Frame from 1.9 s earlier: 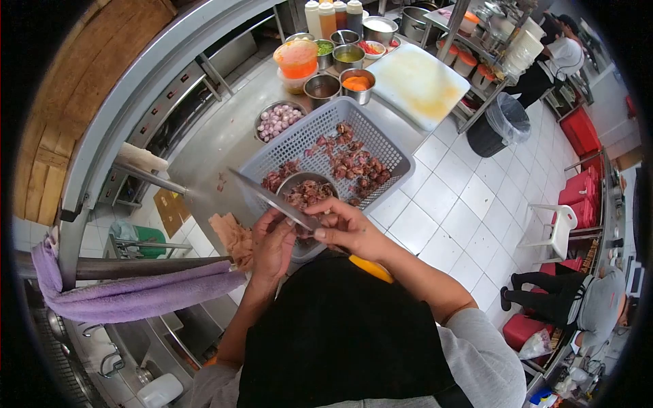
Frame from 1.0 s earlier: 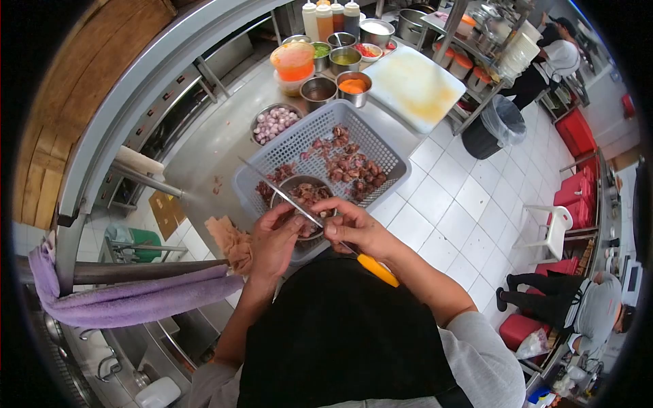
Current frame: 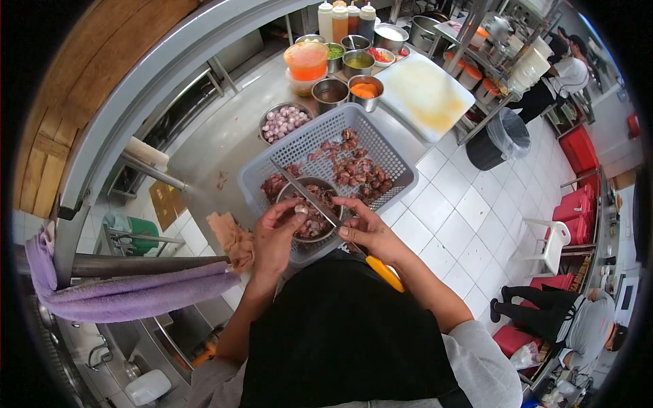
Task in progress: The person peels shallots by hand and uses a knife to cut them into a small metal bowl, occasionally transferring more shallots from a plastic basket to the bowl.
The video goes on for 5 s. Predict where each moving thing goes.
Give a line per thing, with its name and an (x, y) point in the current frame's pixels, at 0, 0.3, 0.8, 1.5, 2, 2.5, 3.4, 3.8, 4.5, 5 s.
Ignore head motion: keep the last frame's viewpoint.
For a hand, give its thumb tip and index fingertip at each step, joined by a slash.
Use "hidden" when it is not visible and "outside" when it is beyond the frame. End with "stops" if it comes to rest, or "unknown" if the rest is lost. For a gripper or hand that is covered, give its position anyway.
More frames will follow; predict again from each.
knife with yellow handle: (335, 221) (322, 225) (334, 220) (335, 224) (318, 225) (334, 225) (405, 229) (424, 234) (421, 244) (417, 237)
small purple shallot: (301, 209) (302, 210) (305, 212) (294, 209) (304, 226) (290, 219) hidden hidden hidden hidden
left hand: (301, 216)/(298, 201) (308, 220)/(303, 205) (302, 217)/(304, 202) (291, 216)/(290, 202) (294, 219)/(296, 207) (293, 223)/(296, 217) (310, 130)/(308, 119) (354, 173)/(351, 166) (355, 147)/(356, 137) (345, 140)/(343, 138)
right hand: (340, 231)/(335, 203) (330, 240)/(321, 206) (339, 224)/(322, 208) (339, 228)/(331, 201) (325, 239)/(313, 210) (335, 225)/(330, 204) (408, 226)/(396, 212) (428, 228)/(415, 213) (423, 239)/(414, 225) (420, 231)/(407, 218)

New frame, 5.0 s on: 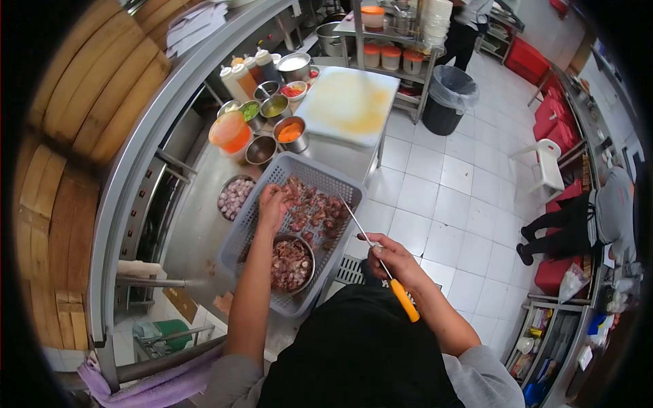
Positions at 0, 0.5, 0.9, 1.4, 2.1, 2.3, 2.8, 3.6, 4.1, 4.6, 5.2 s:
knife with yellow handle: (375, 253) (358, 266) (310, 253) (276, 279) (280, 284) (279, 285) (277, 281) (290, 271) (299, 274) (282, 283) (282, 281)
small purple shallot: hidden (281, 217) (283, 254) (280, 261) (275, 272) (275, 274) (276, 276) (275, 272) (273, 274) (274, 282) (274, 284)
left hand: (286, 192)/(283, 190) (277, 217)/(286, 210) (286, 255)/(289, 249) (262, 273)/(261, 263) (269, 278)/(270, 273) (270, 279)/(270, 274) (277, 284)/(277, 280) (268, 279)/(267, 272) (270, 274)/(267, 270) (268, 279)/(271, 274) (274, 279)/(270, 274)
right hand: (374, 247)/(360, 239) (349, 256)/(339, 251) (307, 256)/(303, 244) (287, 291)/(272, 264) (288, 298)/(274, 270) (289, 298)/(275, 270) (285, 293)/(275, 273) (294, 272)/(280, 264) (293, 273)/(284, 262) (288, 292)/(275, 269) (288, 291)/(278, 271)

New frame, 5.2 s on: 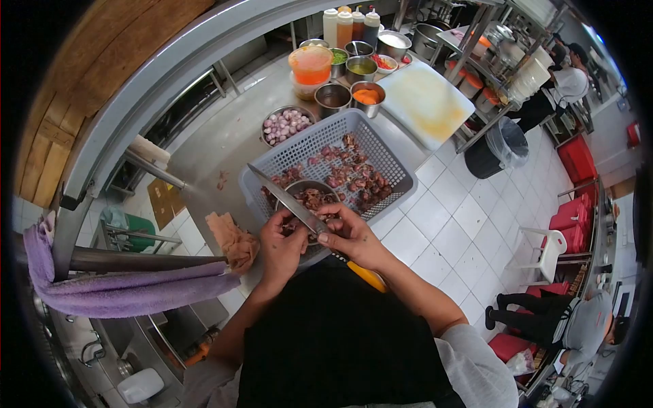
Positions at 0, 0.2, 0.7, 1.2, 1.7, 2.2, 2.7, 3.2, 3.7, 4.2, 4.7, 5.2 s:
knife with yellow handle: (318, 226) (320, 223) (324, 219) (338, 238) (333, 241) (340, 234) (314, 236) (332, 237) (340, 232) (349, 230) (330, 215) (324, 224)
small purple shallot: (305, 225) (307, 222) (307, 215) (295, 216) (310, 223) (301, 220) (301, 217) (300, 218) (261, 151) hidden hidden hidden
small brownish shallot: hidden hidden hidden hidden hidden hidden hidden hidden hidden hidden (297, 201) (310, 204)
left hand: (307, 221)/(305, 214) (308, 222)/(306, 214) (307, 220)/(306, 208) (292, 220)/(293, 210) (307, 225)/(308, 215) (298, 223)/(300, 210) (298, 225)/(296, 211) (299, 226)/(299, 215) (261, 149)/(261, 148) (267, 127)/(266, 125) (294, 206)/(293, 196) (303, 210)/(301, 195)
right hand: (321, 238)/(319, 214) (325, 229)/(324, 216) (332, 220)/(326, 216) (328, 226)/(332, 220) (330, 234)/(315, 216) (335, 227)/(324, 208) (321, 248)/(310, 218) (326, 235)/(315, 214) (335, 227)/(328, 215) (346, 225)/(340, 212) (339, 225)/(328, 200) (333, 244)/(329, 206)

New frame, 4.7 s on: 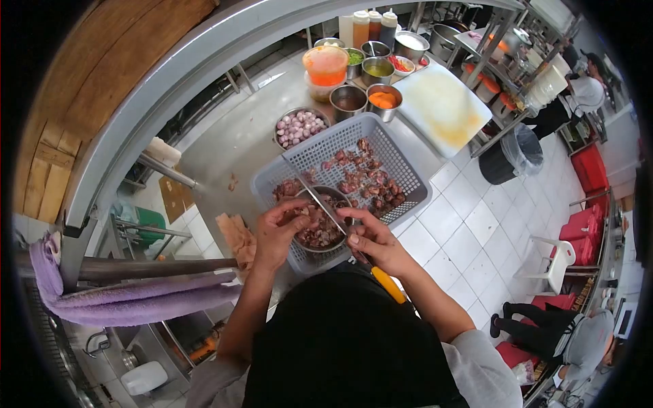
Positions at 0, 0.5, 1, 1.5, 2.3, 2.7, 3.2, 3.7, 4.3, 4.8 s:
knife with yellow handle: (342, 228) (335, 239) (329, 242) (332, 237) (340, 233) (348, 230) (338, 241) (379, 232) (362, 233) (312, 240)
small brownish shallot: (309, 211) (322, 216) (328, 223) (331, 229) (320, 229) (316, 228) (295, 226) hidden hidden hidden
large reddish-purple shallot: hidden hidden hidden hidden hidden hidden hidden hidden (322, 193) (308, 218)
left hand: (305, 216)/(304, 206) (314, 222)/(313, 206) (316, 232)/(314, 214) (320, 237)/(318, 220) (318, 234)/(320, 220) (311, 235)/(313, 220) (303, 226)/(301, 215) (343, 175)/(339, 168) (321, 199)/(321, 185) (300, 228)/(298, 210)
right hand: (350, 239)/(341, 212) (344, 260)/(341, 220) (337, 267)/(338, 222) (342, 255)/(338, 230) (354, 233)/(337, 230) (353, 227)/(340, 220) (334, 238)/(340, 230) (388, 230)/(371, 218) (360, 236)/(357, 210) (322, 258)/(323, 220)

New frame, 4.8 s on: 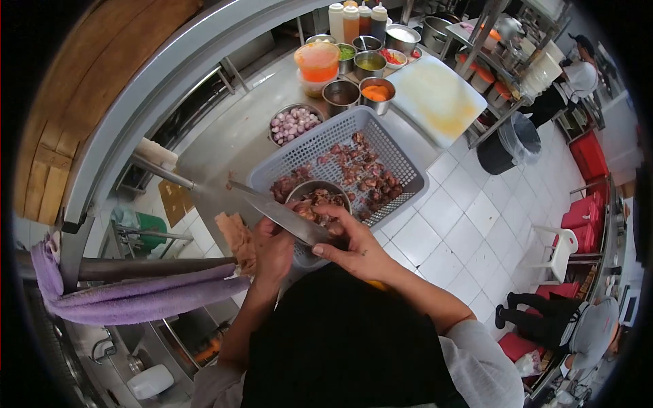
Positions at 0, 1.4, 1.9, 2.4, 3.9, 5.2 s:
knife with yellow handle: (308, 233) (327, 222) (344, 226) (316, 231) (348, 221) (312, 231)
large reddish-purple shallot: (304, 211) (316, 221) (309, 220) (310, 212) (302, 219) (304, 214)
right hand: (318, 250)/(318, 213) (333, 225)/(332, 221) (336, 211)/(334, 210) (327, 246)/(325, 210) (346, 208)/(336, 201) (324, 253)/(321, 211)

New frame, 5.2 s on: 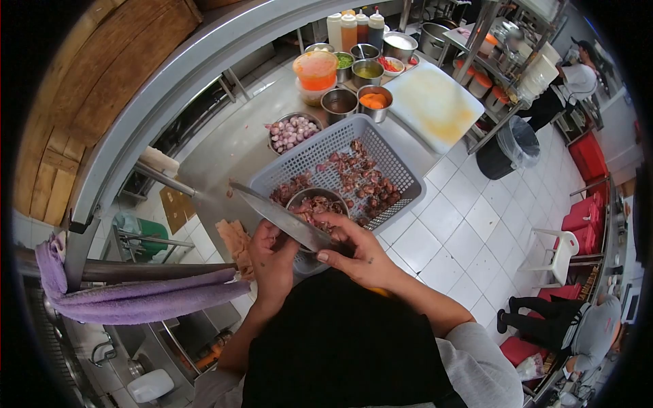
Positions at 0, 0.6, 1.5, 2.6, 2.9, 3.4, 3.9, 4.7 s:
knife with yellow handle: (309, 237) (326, 228) (317, 236) (332, 228) (314, 237) (329, 232) (348, 237) (311, 239)
left hand: (299, 231)/(293, 214) (297, 230)/(294, 212) (298, 227)/(299, 212) (295, 229)/(300, 211) (297, 230)/(297, 210) (301, 233)/(303, 214) (289, 221)/(293, 205) (296, 233)/(291, 214)
right hand: (321, 258)/(318, 217) (335, 232)/(316, 216) (327, 253)/(320, 218) (337, 232)/(324, 210) (326, 254)/(319, 216) (336, 237)/(323, 213) (348, 233)/(338, 215) (323, 257)/(317, 221)

